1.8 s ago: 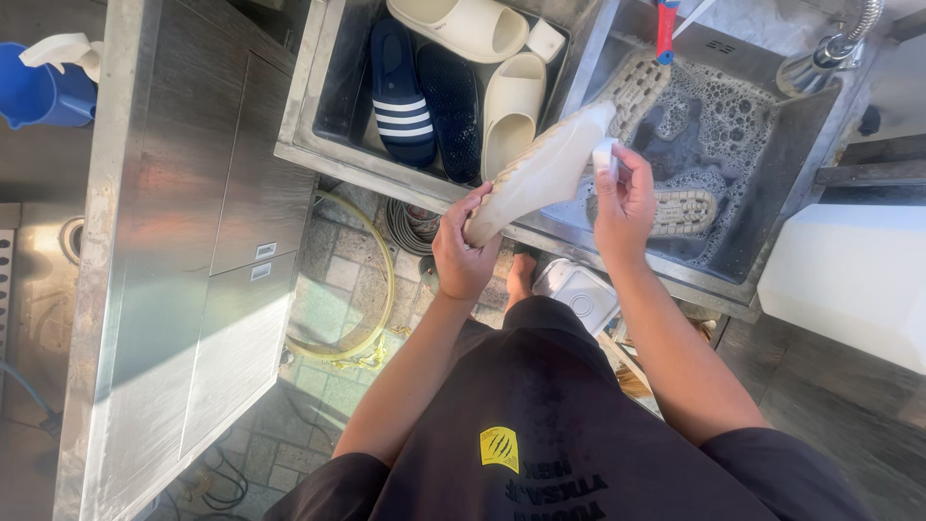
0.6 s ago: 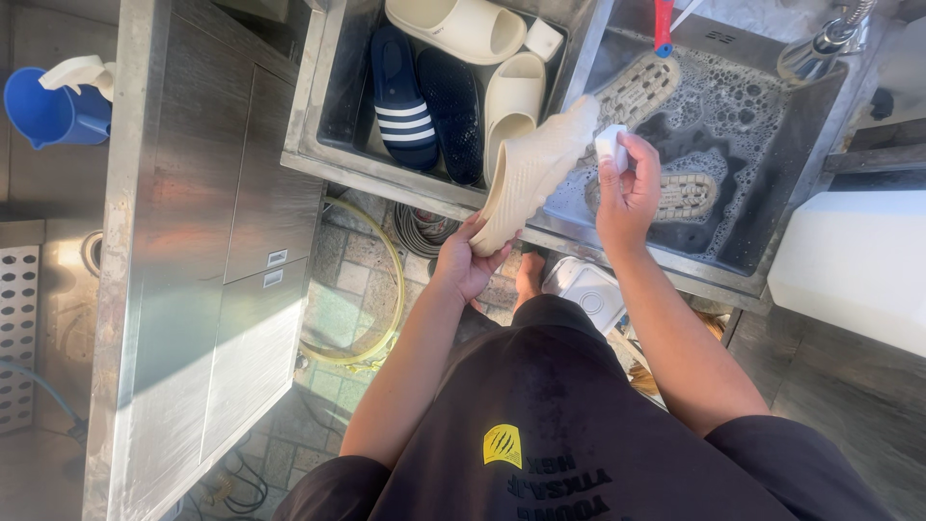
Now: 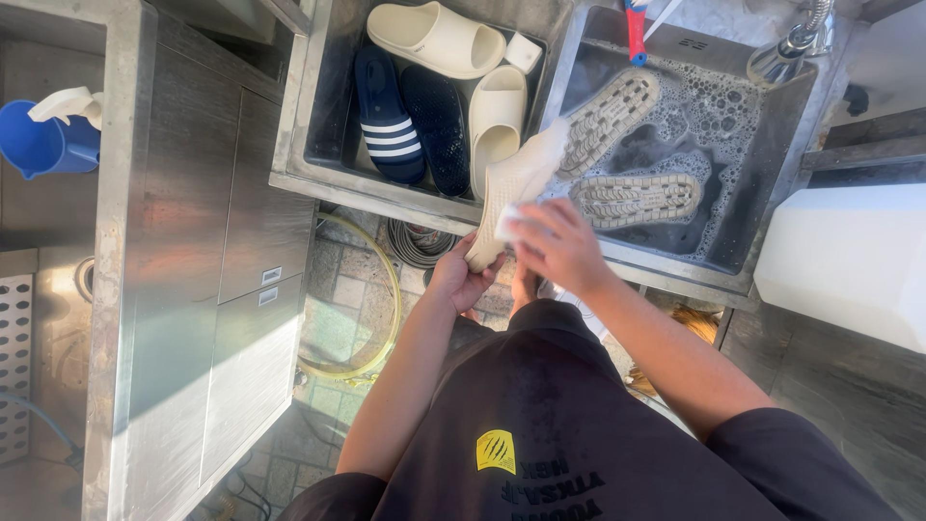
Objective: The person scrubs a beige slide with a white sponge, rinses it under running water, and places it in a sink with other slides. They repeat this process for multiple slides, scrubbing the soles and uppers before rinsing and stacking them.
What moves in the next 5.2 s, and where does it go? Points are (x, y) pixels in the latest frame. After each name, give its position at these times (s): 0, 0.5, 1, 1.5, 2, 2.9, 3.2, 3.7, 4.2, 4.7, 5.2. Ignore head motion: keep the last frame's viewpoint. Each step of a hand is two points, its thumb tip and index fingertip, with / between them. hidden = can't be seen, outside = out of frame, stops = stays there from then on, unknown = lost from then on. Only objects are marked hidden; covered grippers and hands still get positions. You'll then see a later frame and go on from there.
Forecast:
beige slide: (517, 188) (534, 183) (427, 115) (386, 121) (410, 85) (417, 79) (418, 83) (495, 94) (623, 124) (295, 236) (157, 369)
white sponge: (511, 223) (571, 172) (671, 191) (698, 144) (693, 156) (683, 174) (693, 194) (672, 170) (700, 184) (564, 110) (499, 141)
left hand: (472, 238)/(486, 228) (484, 226)/(491, 218) (399, 164)/(379, 144) (336, 125)/(318, 124) (439, 124)/(399, 103) (451, 121)/(398, 87) (437, 100)/(423, 77) (498, 139)/(490, 123) (603, 169)/(600, 152) (319, 261)/(301, 258) (185, 375)/(170, 380)
right hand: (516, 241)/(510, 224) (569, 190)/(574, 177) (666, 198)/(679, 188) (684, 159)/(700, 147) (681, 167)/(699, 158) (673, 176)/(677, 163) (686, 194)/(689, 183) (672, 167)/(662, 162) (687, 171)/(675, 161) (556, 125)/(587, 94) (507, 140)/(564, 96)

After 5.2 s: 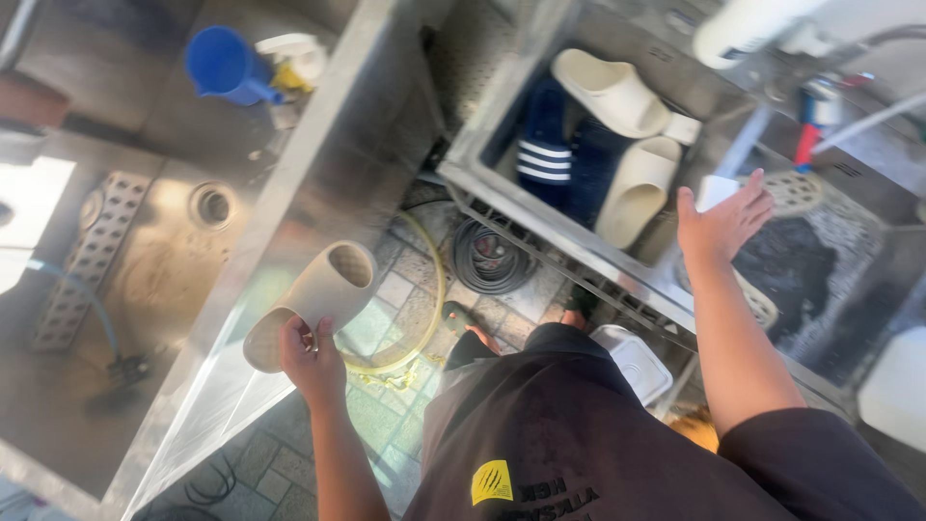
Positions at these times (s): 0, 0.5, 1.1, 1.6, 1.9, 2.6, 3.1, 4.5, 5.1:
beige slide: (311, 304) (104, 384) (138, 284) (160, 249) (160, 249) (194, 250) (191, 222) (147, 223) (149, 221)
white sponge: (716, 194) (605, 229) hidden hidden hidden hidden hidden hidden hidden
spray bottle with white trigger: (299, 61) (299, 61) (303, 71) (186, 104) (139, 182) (145, 180) (135, 190) (145, 204) (128, 195)
left hand: (327, 318)/(311, 318) (146, 393)/(124, 392) (164, 280)/(153, 285) (227, 187)/(182, 174) (175, 183)/(131, 182) (217, 248)/(219, 251) (180, 245)/(190, 234) (160, 231)/(163, 224) (151, 231)/(157, 225)
right hand: (679, 195)/(757, 173) (390, 178)/(387, 147) (293, 70)/(281, 35) (156, 99)/(162, 92) (77, 187)/(62, 167) (117, 194)/(102, 185) (96, 200)/(90, 197) (115, 219)/(111, 216) (92, 208)/(94, 206)

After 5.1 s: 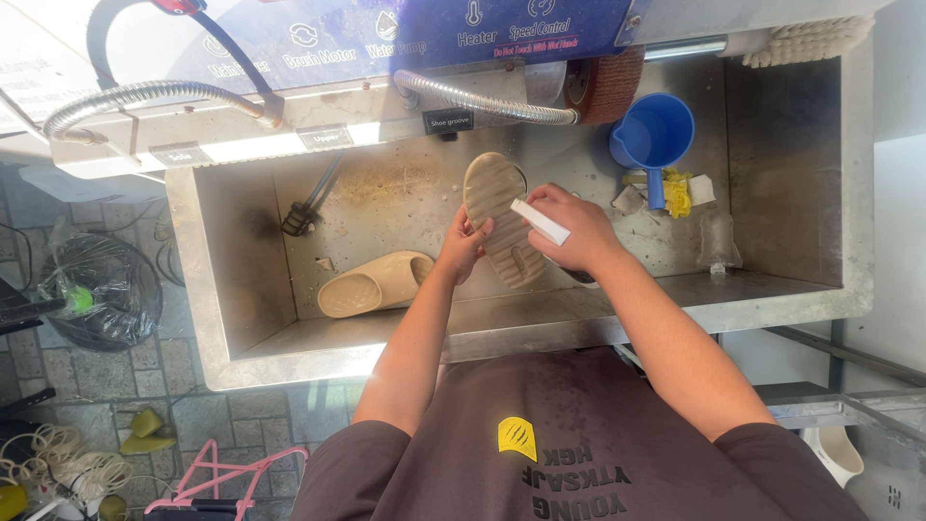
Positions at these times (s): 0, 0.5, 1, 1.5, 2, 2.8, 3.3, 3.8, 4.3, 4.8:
beige slide: (501, 217) (488, 187) (493, 187) (482, 186) (474, 189) (480, 196) (480, 194) (497, 208) (491, 203) (482, 192)
spray bottle with white trigger: (551, 236) (542, 245) (545, 251) (563, 253) (583, 239) (553, 246) (577, 243) (548, 229) (545, 243) (578, 256)
left hand: (491, 222)/(482, 200) (470, 197)/(470, 185) (468, 193)/(459, 183) (446, 193)/(449, 185) (431, 199)/(443, 189) (455, 203)/(445, 194) (446, 200)/(444, 190) (474, 209)/(464, 191) (466, 206)/(456, 190) (447, 196)/(444, 189)
right hand: (534, 234)/(528, 223) (528, 249)/(527, 236) (535, 259)/(536, 251) (557, 265)/(560, 254) (572, 246)/(576, 237) (541, 253)/(546, 247) (567, 248)/(571, 242) (525, 220)/(525, 212) (527, 240)/(530, 232) (553, 261)/(559, 256)

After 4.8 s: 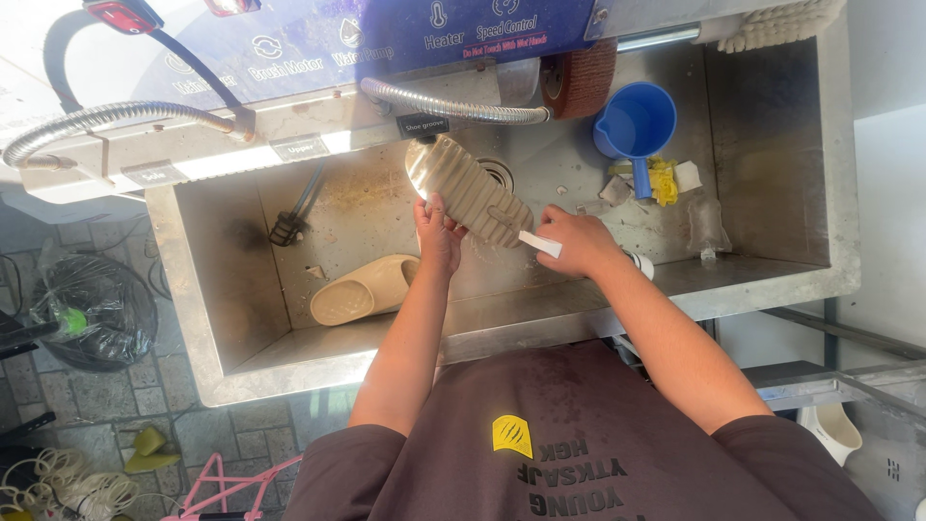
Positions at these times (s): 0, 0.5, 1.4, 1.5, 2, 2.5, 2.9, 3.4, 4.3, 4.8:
beige slide: (469, 191) (478, 218) (483, 223) (483, 219) (474, 207) (469, 200) (483, 204) (486, 213) (489, 215) (498, 198)
spray bottle with white trigger: (567, 250) (564, 245) (566, 265) (567, 265) (578, 268) (571, 253) (560, 229) (565, 248) (578, 256) (555, 234)
left hand: (433, 197)/(431, 190) (482, 212)/(458, 195) (477, 223)/(475, 224) (478, 215)/(477, 220) (468, 205)/(470, 210) (469, 201)/(469, 209) (483, 224)/(477, 220) (462, 235)/(461, 220) (445, 230)/(439, 232) (456, 222)/(443, 208)
right hand: (542, 257)/(549, 251) (544, 251)/(537, 232) (535, 271)/(538, 264) (533, 267)/(534, 258) (546, 275)/(547, 269) (542, 257)/(546, 249) (549, 232)/(551, 231) (540, 247)/(543, 242) (544, 257)/(549, 250) (540, 237)/(543, 225)

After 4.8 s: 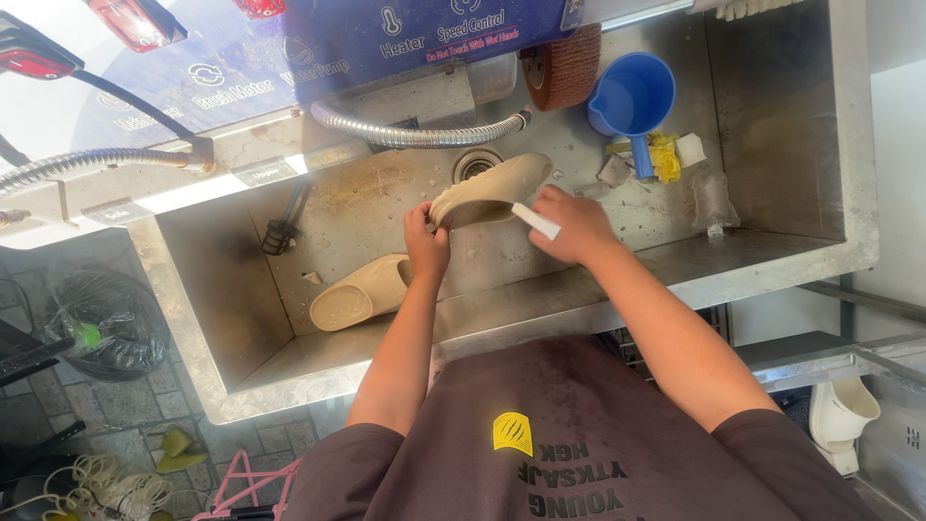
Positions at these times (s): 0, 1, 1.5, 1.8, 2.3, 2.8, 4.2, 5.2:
spray bottle with white trigger: (550, 229) (543, 234) (562, 231) (548, 239) (573, 223) (584, 225) (580, 239) (553, 218)
left hand: (449, 220)/(435, 206) (453, 218)/(441, 197) (447, 236)/(433, 217) (446, 234)/(433, 223) (442, 236)/(427, 225) (448, 238)/(436, 226) (443, 247)/(447, 240) (433, 253)/(433, 246)
right hand: (534, 233)/(537, 220) (528, 235)/(534, 225) (539, 228)/(547, 226) (520, 237)/(528, 233) (544, 208)/(553, 205) (553, 189)/(563, 187) (538, 237)/(551, 236) (532, 218)/(547, 221)

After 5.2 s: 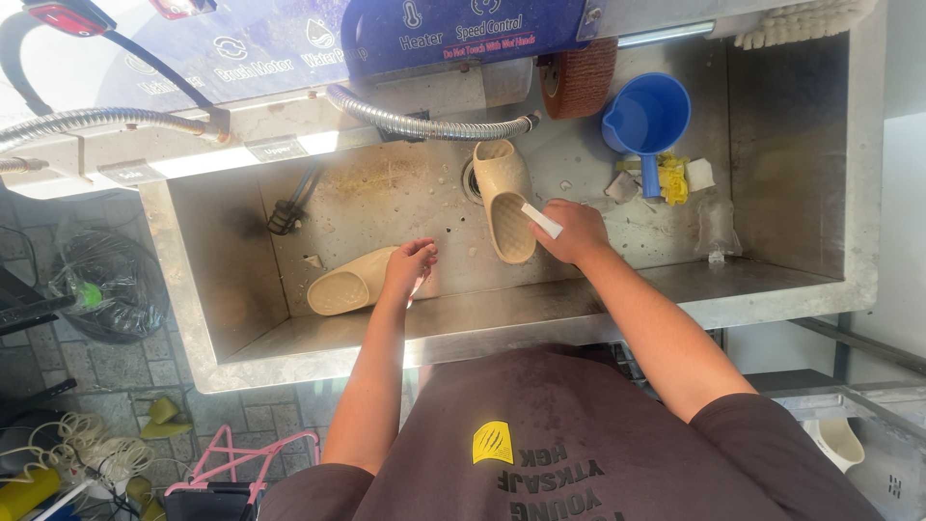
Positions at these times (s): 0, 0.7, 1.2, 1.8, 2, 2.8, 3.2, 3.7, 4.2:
beige slide: (505, 200) (505, 200) (505, 200) (508, 197) (502, 200) (598, 239) (575, 244) (575, 244) hidden
spray bottle with white trigger: (554, 227) (623, 201) (590, 147) stops
beige slide: (363, 281) (363, 281) (367, 278) (381, 265) (381, 265) (381, 265) (375, 274) (442, 245) (668, 400)
left hand: (433, 249)/(434, 242) (369, 251)/(352, 250) (370, 267)/(368, 283) (498, 205)/(483, 207) (485, 201)/(476, 204) (578, 228)/(573, 215) (384, 258)/(342, 257) (432, 243)/(415, 254) (626, 360)/(608, 352)
right hand: (533, 224)/(548, 229) (611, 190)/(621, 165) (578, 149)/(600, 112) (612, 194)/(649, 146) (651, 208)/(679, 170) (636, 233)/(647, 202) (625, 234)/(633, 212) (721, 408)/(733, 399) outside

